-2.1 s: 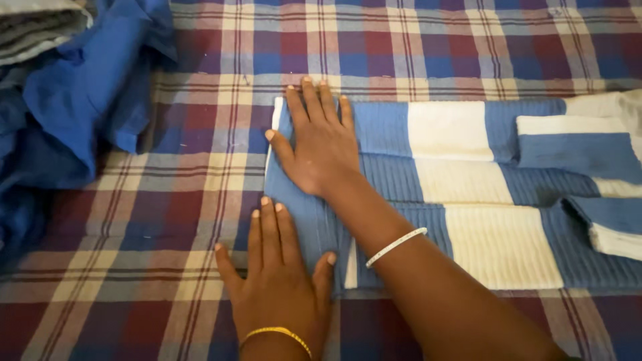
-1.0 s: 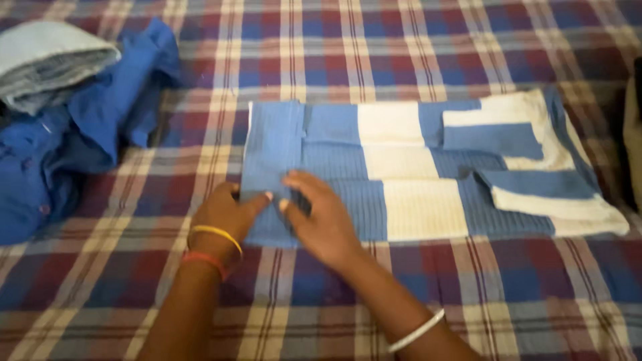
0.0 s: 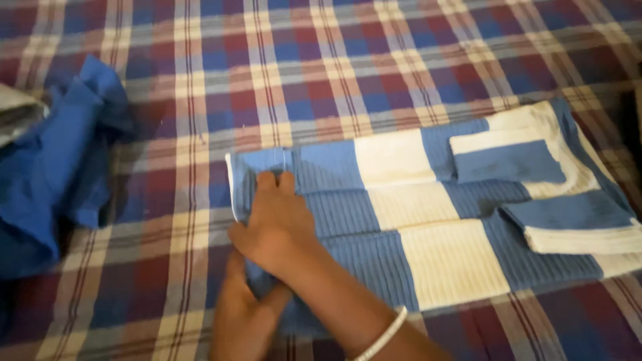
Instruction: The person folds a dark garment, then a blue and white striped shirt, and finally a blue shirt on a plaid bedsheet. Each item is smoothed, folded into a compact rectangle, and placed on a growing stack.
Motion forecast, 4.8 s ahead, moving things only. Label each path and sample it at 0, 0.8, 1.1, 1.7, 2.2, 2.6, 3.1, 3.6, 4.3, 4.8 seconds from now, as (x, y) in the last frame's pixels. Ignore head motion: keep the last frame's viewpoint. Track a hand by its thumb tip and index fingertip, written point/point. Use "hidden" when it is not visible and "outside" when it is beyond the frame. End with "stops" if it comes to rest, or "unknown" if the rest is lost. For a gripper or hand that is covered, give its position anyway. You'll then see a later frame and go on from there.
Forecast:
blue and white striped shirt: (421, 219) (458, 174) (463, 195) (472, 190) (506, 186) (513, 192) (513, 192) (497, 203) (452, 213) (363, 215)
left hand: (291, 274)/(261, 224) (568, 219)/(551, 188) (525, 204)/(497, 154) (487, 205)/(452, 163) (501, 188)/(464, 149) (474, 166)/(453, 127) (480, 211)/(449, 163) (429, 195)/(396, 193) (339, 187)/(327, 159) (297, 232)/(254, 201)
right hand: (236, 226)/(265, 180) (541, 131)/(522, 127) (557, 155)/(538, 155) (555, 150)/(550, 137) (563, 133)/(576, 99) (519, 162)/(540, 121) (530, 160)/(551, 125) (539, 161)/(583, 150) (527, 145)/(518, 122) (427, 186)/(435, 167)

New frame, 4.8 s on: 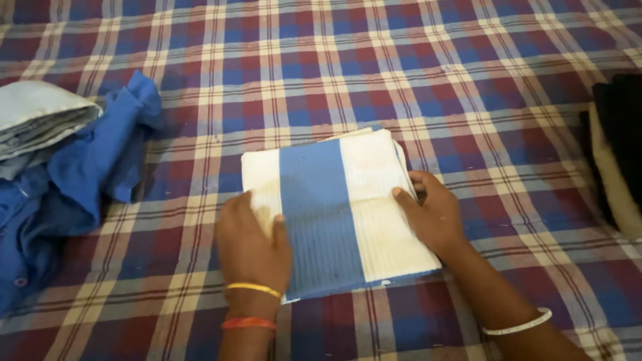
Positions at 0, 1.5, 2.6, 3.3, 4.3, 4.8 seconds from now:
left hand: (282, 222)/(250, 196) (304, 181)/(290, 152) (350, 257)/(336, 216) (309, 258)/(287, 216) (338, 193)/(319, 162) (318, 178)/(301, 151)
right hand: (395, 194)/(406, 180) (344, 184)/(360, 147) (354, 245)/(354, 209) (367, 235)/(387, 196) (351, 199)/(360, 163) (347, 174)/(360, 144)

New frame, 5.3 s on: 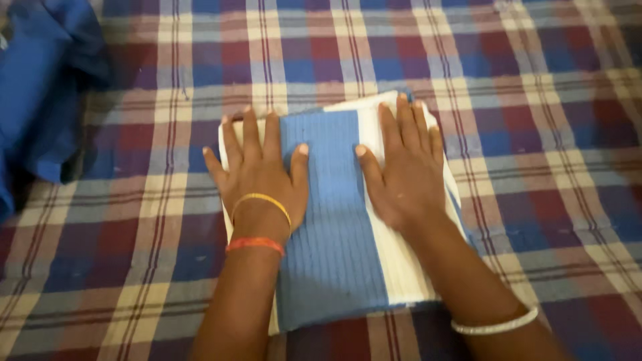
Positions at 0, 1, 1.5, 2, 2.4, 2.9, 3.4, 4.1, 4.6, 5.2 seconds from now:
left hand: (302, 149)/(268, 112) (287, 326)/(238, 255) outside/(202, 344) outside outside/(185, 360) outside (361, 336)/(326, 267) (386, 308)/(342, 246) (301, 313)/(264, 254) (313, 308)/(268, 253)
right hand: (361, 150)/(388, 107) (465, 310)/(487, 242) (478, 356)/(514, 309) (481, 353)/(515, 311) (481, 355)/(518, 309) (502, 349)/(522, 312) (380, 335)/(395, 259) (380, 316)/(402, 243) (414, 302)/(442, 238) (435, 287)/(476, 238)

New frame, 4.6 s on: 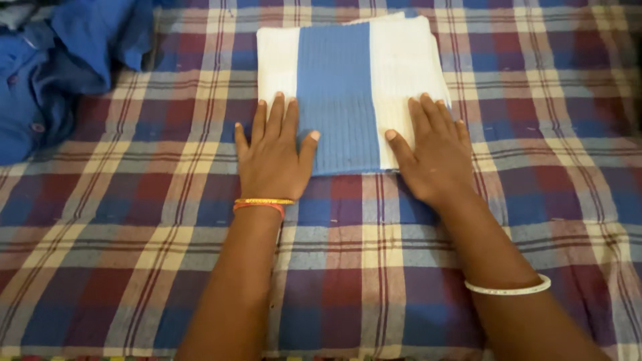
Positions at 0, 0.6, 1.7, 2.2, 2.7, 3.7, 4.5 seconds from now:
left hand: (314, 136)/(291, 100) (322, 129)/(294, 96) (350, 55)/(337, 26) (330, 53)/(310, 27) (339, 44)/(312, 19) (316, 126)/(291, 89) (287, 167)/(257, 138)
right hand: (392, 132)/(418, 98) (408, 125)/(444, 100) (366, 65)/(385, 31) (389, 58)/(412, 35) (392, 54)/(416, 28) (402, 114)/(422, 82) (429, 162)/(458, 126)

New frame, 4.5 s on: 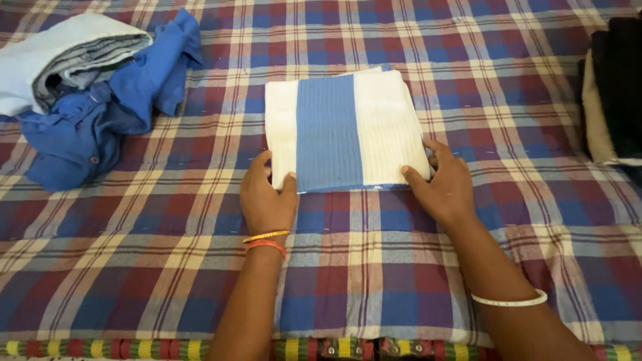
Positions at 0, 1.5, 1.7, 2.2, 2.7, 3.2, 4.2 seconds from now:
blue and white striped shirt: (343, 130) (341, 125) (341, 131) (338, 129) (356, 114) (344, 161) (343, 153)
left hand: (291, 177)/(268, 154) (289, 182)/(290, 164) (292, 187)/(293, 161) (289, 180)/(292, 160) (262, 83)/(245, 68) (329, 145)/(305, 116) (321, 176)/(295, 150)
right hand: (406, 171)/(427, 142) (418, 187)/(408, 156) (418, 183)/(409, 155) (427, 171)/(413, 145) (467, 66)/(470, 47) (375, 127)/(388, 100) (383, 173)/(396, 145)

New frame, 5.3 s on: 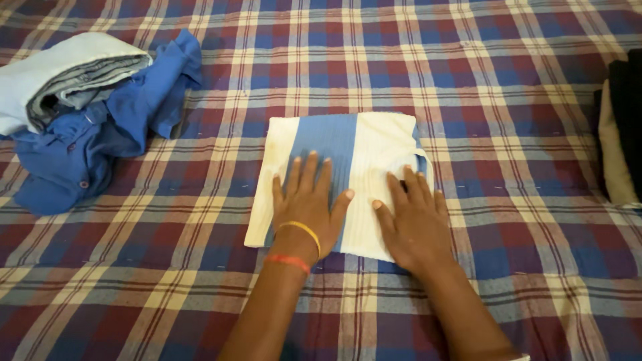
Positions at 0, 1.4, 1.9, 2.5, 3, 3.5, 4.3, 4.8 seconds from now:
blue and white striped shirt: (339, 185) (339, 185) (339, 185) (339, 185) (346, 190) (339, 196) (395, 197) outside
left hand: (343, 192)/(320, 159) (325, 137)/(310, 111) (324, 136)/(305, 111) (362, 137)/(348, 115) (295, 160)/(265, 140) (282, 181)/(253, 182) (361, 155)/(364, 140) outside
right hand: (377, 201)/(394, 171) (358, 144)/(381, 116) (366, 147)/(385, 122) (369, 140)/(383, 115) (405, 148)/(421, 129) (387, 192)/(429, 169) (432, 187)/(447, 147) outside

